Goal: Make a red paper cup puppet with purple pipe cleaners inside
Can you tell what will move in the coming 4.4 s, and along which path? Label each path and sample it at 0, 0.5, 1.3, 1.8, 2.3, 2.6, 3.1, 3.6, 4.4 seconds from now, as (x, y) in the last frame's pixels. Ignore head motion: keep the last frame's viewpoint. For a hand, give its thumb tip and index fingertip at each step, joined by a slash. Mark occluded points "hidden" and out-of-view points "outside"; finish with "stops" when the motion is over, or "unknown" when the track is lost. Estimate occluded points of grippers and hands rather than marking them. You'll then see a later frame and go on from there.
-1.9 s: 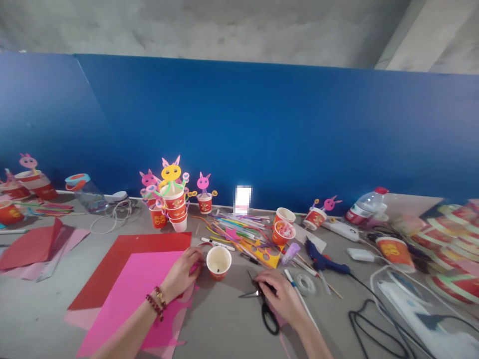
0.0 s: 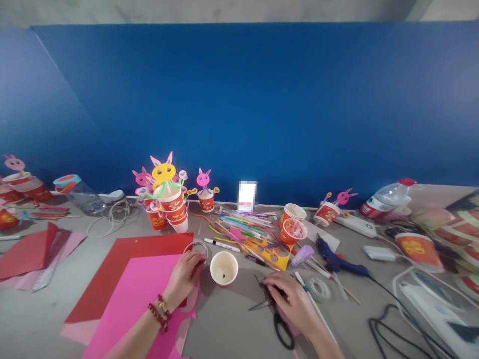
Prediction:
purple pipe cleaners: hidden hidden hidden hidden hidden (258, 247) (240, 260) (252, 265) (253, 270)
left hand: (202, 263)/(207, 261) (195, 254)/(196, 257) (213, 238)/(218, 241) (225, 231)/(226, 234) (226, 224)/(230, 225) (239, 249)/(246, 246) (243, 262)/(243, 260) (250, 266)/(247, 275) (251, 272)/(251, 281)
right hand: (270, 284)/(263, 285) (270, 284)/(263, 285) (270, 283)/(263, 285) (271, 282)/(263, 285) (274, 282)/(264, 282) (278, 280)/(271, 260) (250, 272)/(246, 281) (254, 272)/(253, 293) (258, 278)/(261, 300)

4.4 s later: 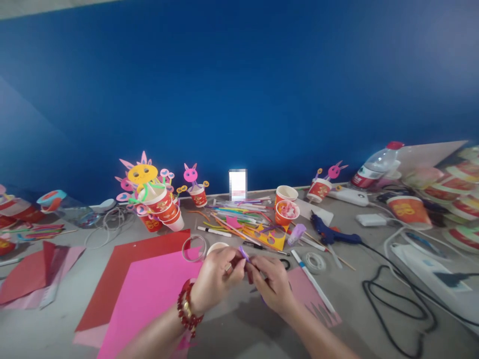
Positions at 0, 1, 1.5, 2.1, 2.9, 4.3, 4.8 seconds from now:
purple pipe cleaners: (245, 256) (247, 258) (252, 273) (254, 276) (256, 275) (245, 266) (227, 257)
left hand: (243, 259)/(245, 267) (247, 257)/(249, 269) (246, 257)/(247, 272) (241, 258)/(242, 267) (245, 255)/(246, 262) (241, 248)/(239, 254) (222, 262)/(228, 255)
right hand: (250, 264)/(255, 284) (250, 264)/(251, 284) (248, 263)/(253, 286) (248, 263)/(253, 288) (252, 261)/(254, 285) (243, 262)/(244, 279) (236, 263)/(242, 274)

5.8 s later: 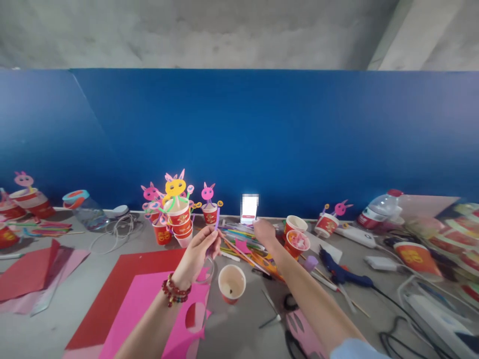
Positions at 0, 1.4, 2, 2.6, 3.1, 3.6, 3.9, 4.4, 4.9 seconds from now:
purple pipe cleaners: (216, 229) (250, 263) (263, 284) (267, 288) (267, 290) (265, 292) (264, 292) stops
left hand: (219, 232)/(221, 238) (254, 260)/(254, 255) (268, 278)/(271, 274) (272, 282)/(277, 280) (274, 283)/(281, 285) (268, 278)/(274, 289) (268, 277)/(266, 290) stops
right hand: (251, 230)/(253, 224) (259, 272)/(252, 269) (266, 262)/(268, 270) (265, 264)/(266, 269) (265, 266)/(267, 271) (265, 267)/(267, 274) (264, 268)/(265, 275) (262, 268)/(263, 274) (260, 268)/(262, 276)

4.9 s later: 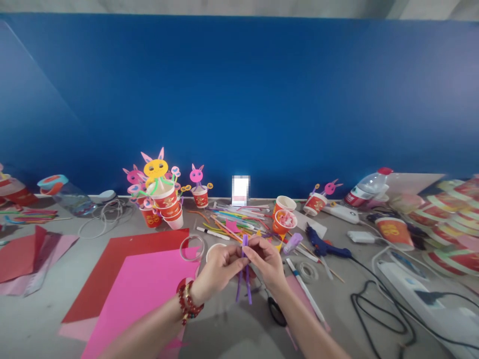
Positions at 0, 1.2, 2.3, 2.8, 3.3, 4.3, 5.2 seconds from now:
purple pipe cleaners: (245, 267) (235, 256) (229, 245) (239, 260) (244, 256) (243, 260) (261, 272)
left hand: (250, 256)/(250, 266) (242, 245)/(238, 252) (235, 239)/(234, 245) (246, 248)/(241, 256) (236, 234)/(239, 242) (245, 243)/(245, 249) (222, 264)/(217, 237)

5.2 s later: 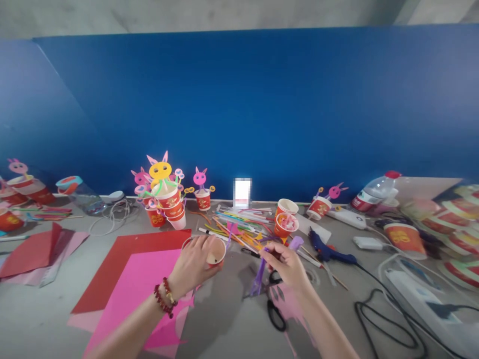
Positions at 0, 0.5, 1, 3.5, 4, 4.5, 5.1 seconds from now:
purple pipe cleaners: (259, 274) (261, 276) (259, 277) (255, 279) (255, 281) (256, 280) (259, 293)
left hand: (221, 265)/(217, 238) (241, 239)/(240, 239) (244, 231)/(241, 229) (243, 216)/(244, 211) (257, 214)/(256, 208) unknown
right hand: (260, 251)/(266, 259) (265, 250)/(269, 260) (260, 253)/(264, 265) (254, 259)/(259, 266) (254, 260)/(258, 268) (254, 257)/(260, 266) (269, 261)/(268, 266)

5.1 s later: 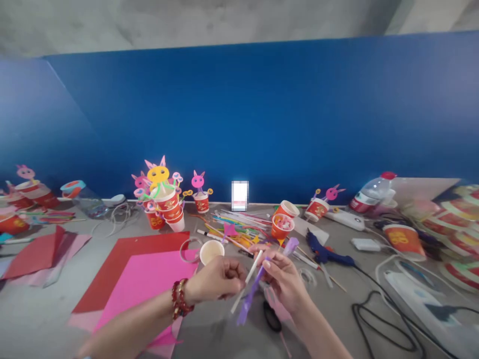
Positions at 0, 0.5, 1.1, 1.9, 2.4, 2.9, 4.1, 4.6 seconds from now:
purple pipe cleaners: (251, 292) (241, 297) (238, 296) (236, 291) (241, 281) (242, 290) (244, 291) (243, 285)
white pipe cleaner: (248, 280) (236, 297) (239, 286) (238, 268) (239, 270) (240, 288) (216, 236) (214, 242)
left hand: (240, 290)/(241, 286) (250, 286)/(247, 297) (245, 282)/(248, 295) (238, 271)/(249, 286) (240, 275)/(244, 291) (246, 296)/(243, 311) (218, 223)/(221, 226) (218, 226)/(221, 228)
right hand: (261, 260)/(260, 266) (239, 267)/(244, 275) (241, 268)/(241, 270) (239, 265)/(246, 274) (240, 266)/(243, 273) (245, 288)/(247, 289) (254, 288)/(251, 285) (250, 282)/(247, 280)

